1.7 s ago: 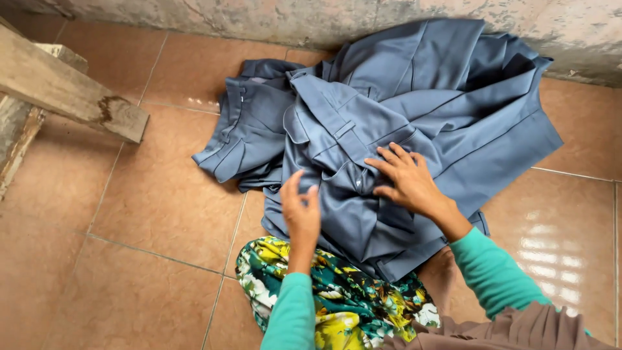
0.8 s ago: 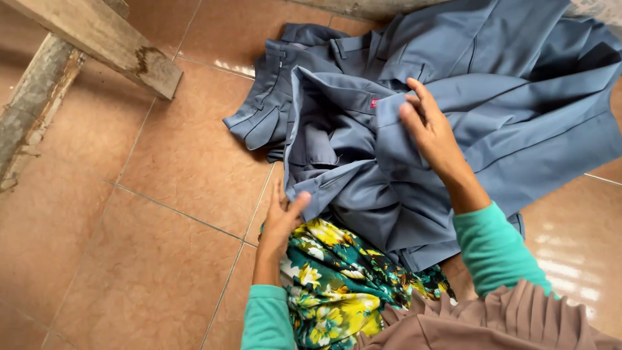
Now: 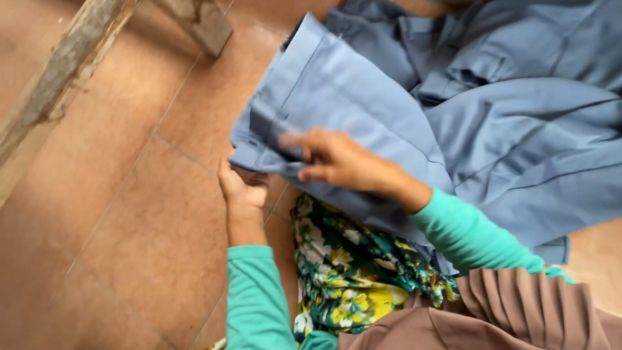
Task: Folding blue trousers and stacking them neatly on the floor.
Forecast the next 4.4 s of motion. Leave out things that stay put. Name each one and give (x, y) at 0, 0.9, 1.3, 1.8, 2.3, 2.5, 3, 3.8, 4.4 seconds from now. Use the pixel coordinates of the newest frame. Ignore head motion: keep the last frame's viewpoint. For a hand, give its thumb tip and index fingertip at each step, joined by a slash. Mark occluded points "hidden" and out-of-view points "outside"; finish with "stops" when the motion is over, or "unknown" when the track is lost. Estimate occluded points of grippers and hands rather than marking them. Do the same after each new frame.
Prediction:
blue trousers: (428, 170) (377, 171) (357, 163) (336, 155) (270, 180) (254, 195) (232, 222) (164, 293) (98, 328)
left hand: (226, 151)/(241, 145) (209, 197)/(240, 173) (187, 170)/(206, 162) (184, 240)/(205, 232) (139, 335)/(164, 324) outside (176, 298)/(210, 284) (212, 306)/(193, 289) outside
right hand: (298, 177)/(305, 158) (292, 223)/(285, 211) (316, 206)/(301, 181) (281, 181)/(275, 170) (215, 247)/(191, 243) (215, 270)/(186, 268) (232, 273)/(224, 270) (233, 226)/(231, 224) (141, 207)/(134, 206)

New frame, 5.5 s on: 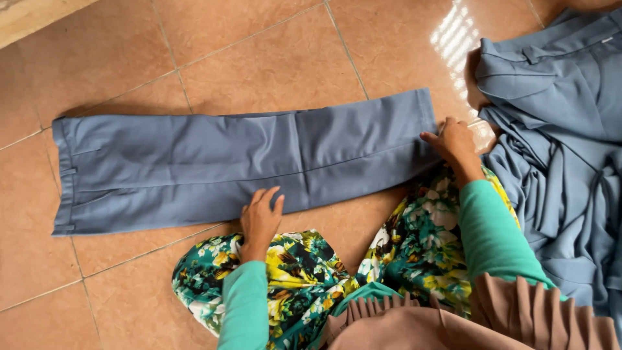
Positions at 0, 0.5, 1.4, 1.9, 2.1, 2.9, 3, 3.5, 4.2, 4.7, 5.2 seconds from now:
blue trousers: (248, 165) (273, 155) (285, 151) (275, 161) (270, 163) (270, 157) (269, 157) (333, 144) (310, 169) (318, 169) (296, 174)
left hand: (283, 199)/(279, 189) (310, 170)/(301, 152) (265, 151)/(275, 159) (341, 174)/(333, 149) (299, 174)/(289, 157) (288, 172)/(279, 155) (291, 185)/(282, 168) (374, 174)/(368, 159) (271, 191)/(262, 180) (289, 208)/(263, 208) (262, 210)/(266, 208)
right hand: (422, 136)/(449, 124) (458, 118)/(455, 116) (317, 132)/(323, 105) (324, 167)/(320, 146) (374, 156)/(382, 132) (395, 142)/(414, 120) (394, 161)/(408, 147) (426, 119)/(424, 70) (348, 169)/(346, 148) (334, 186)/(335, 162) (326, 238)/(328, 182)

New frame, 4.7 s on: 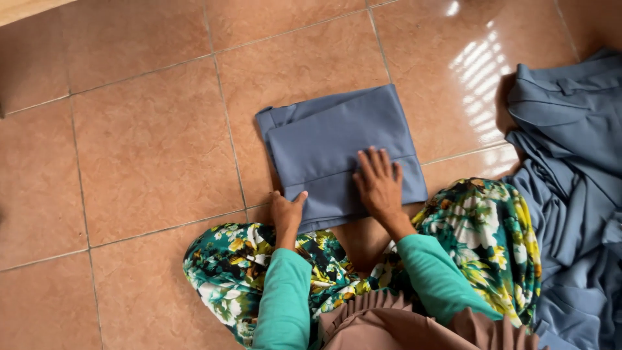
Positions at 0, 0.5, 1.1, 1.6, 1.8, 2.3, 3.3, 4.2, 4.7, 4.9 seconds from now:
blue trousers: (342, 157) (323, 159) (354, 126) (348, 131) (329, 141) (108, 233) (102, 293) (140, 234) stops
left hand: (305, 195)/(278, 193) (280, 192)/(283, 192) (349, 125)/(346, 117) (331, 184)/(320, 186) (310, 179)/(290, 173) (94, 292)/(88, 279) (175, 345)/outside (205, 194)/(184, 190) (299, 155)/(281, 138) (352, 146)/(337, 127)
right hand: (355, 176)/(359, 152) (344, 225)/(351, 171) (362, 197)/(357, 187) (367, 192)/(366, 186) (400, 142)/(394, 148) (190, 125)/(197, 103) (158, 224)/(146, 208) (247, 172)/(239, 148) (344, 153)/(354, 129) (393, 154)/(407, 134)

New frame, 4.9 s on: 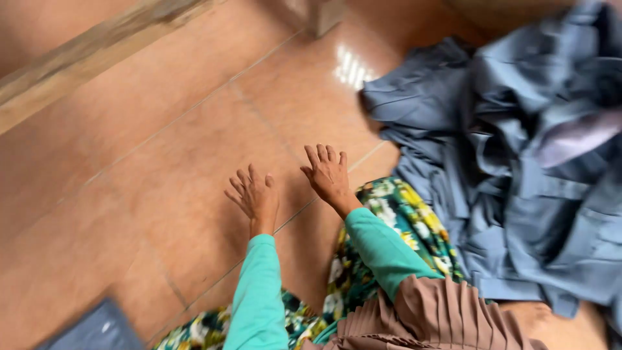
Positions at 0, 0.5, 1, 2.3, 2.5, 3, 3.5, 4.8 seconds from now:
blue trousers: (573, 146) outside outside (429, 155) (400, 121) (405, 157) (415, 144) (326, 185)
left hand: (269, 176)/(250, 166) (434, 168)/(426, 154) (511, 181)/(498, 185) (306, 194)/(295, 172) (280, 168)/(274, 154) (278, 186)/(273, 188) (281, 173)/(278, 179) (150, 254)/(166, 267)
right hand: (302, 167)/(307, 146) (552, 143)/(564, 128) (611, 151)/outside (346, 156)/(345, 142) (363, 20)/(374, 28) (310, 123)/(312, 100) (338, 82)/(336, 82) (256, 237)/(230, 228)

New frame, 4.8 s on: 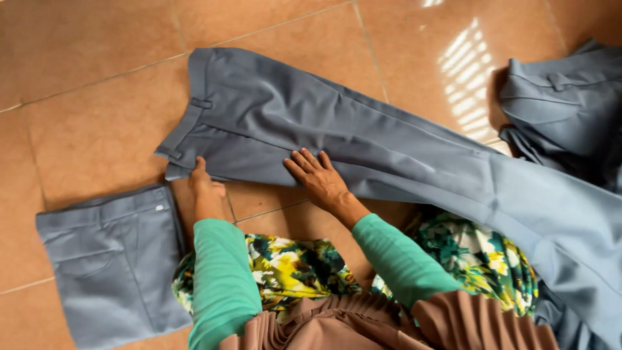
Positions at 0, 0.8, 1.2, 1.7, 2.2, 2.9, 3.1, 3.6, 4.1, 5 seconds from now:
blue trousers: (398, 156) (377, 165) (371, 144) (372, 133) (365, 146) (382, 146) (338, 138) (307, 135) (295, 129) (286, 135)
left hand: (194, 154)/(201, 172) (261, 192)/(268, 195) (258, 190)/(266, 188) (243, 184)/(253, 184) (242, 197)/(246, 195) (278, 159)/(290, 159) (214, 162)/(228, 159) (205, 168)/(209, 191) (136, 150)/(147, 152) (270, 177)/(269, 173)
right hand: (309, 180)/(287, 160) (355, 130)/(357, 125) (350, 67)/(348, 48) (335, 163)/(339, 164) (331, 185)/(334, 185) (335, 183)/(343, 186) (361, 171)/(368, 175) (366, 168)/(365, 170) (368, 160)/(365, 151) (400, 137)/(413, 132)

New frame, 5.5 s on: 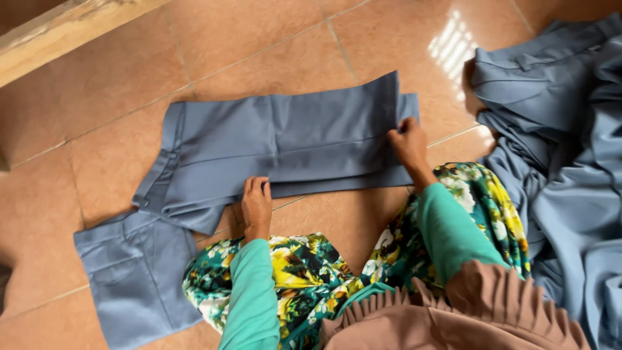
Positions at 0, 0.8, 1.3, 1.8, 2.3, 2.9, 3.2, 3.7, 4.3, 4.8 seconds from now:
blue trousers: (277, 146) (274, 151) (278, 153) (328, 135) (320, 137) (291, 148) (294, 147) (292, 146) (310, 148) (275, 154)
left hand: (268, 186)/(267, 182) (272, 198)/(272, 191) (274, 171)/(271, 159) (373, 143)/(366, 126) (405, 130)/(409, 122) (294, 156)/(276, 137) (334, 149)/(323, 129) (324, 157)/(310, 136) (316, 170)/(309, 154) (334, 221)/(335, 191)
right hand: (393, 133)/(401, 128) (399, 149)/(417, 131) (392, 150)/(411, 136) (470, 68)/outside (401, 92)/outside (378, 115)/(382, 97) (333, 140)/(332, 120) (386, 120)/(394, 99) (419, 128)/(417, 103) (269, 94)/(290, 57)

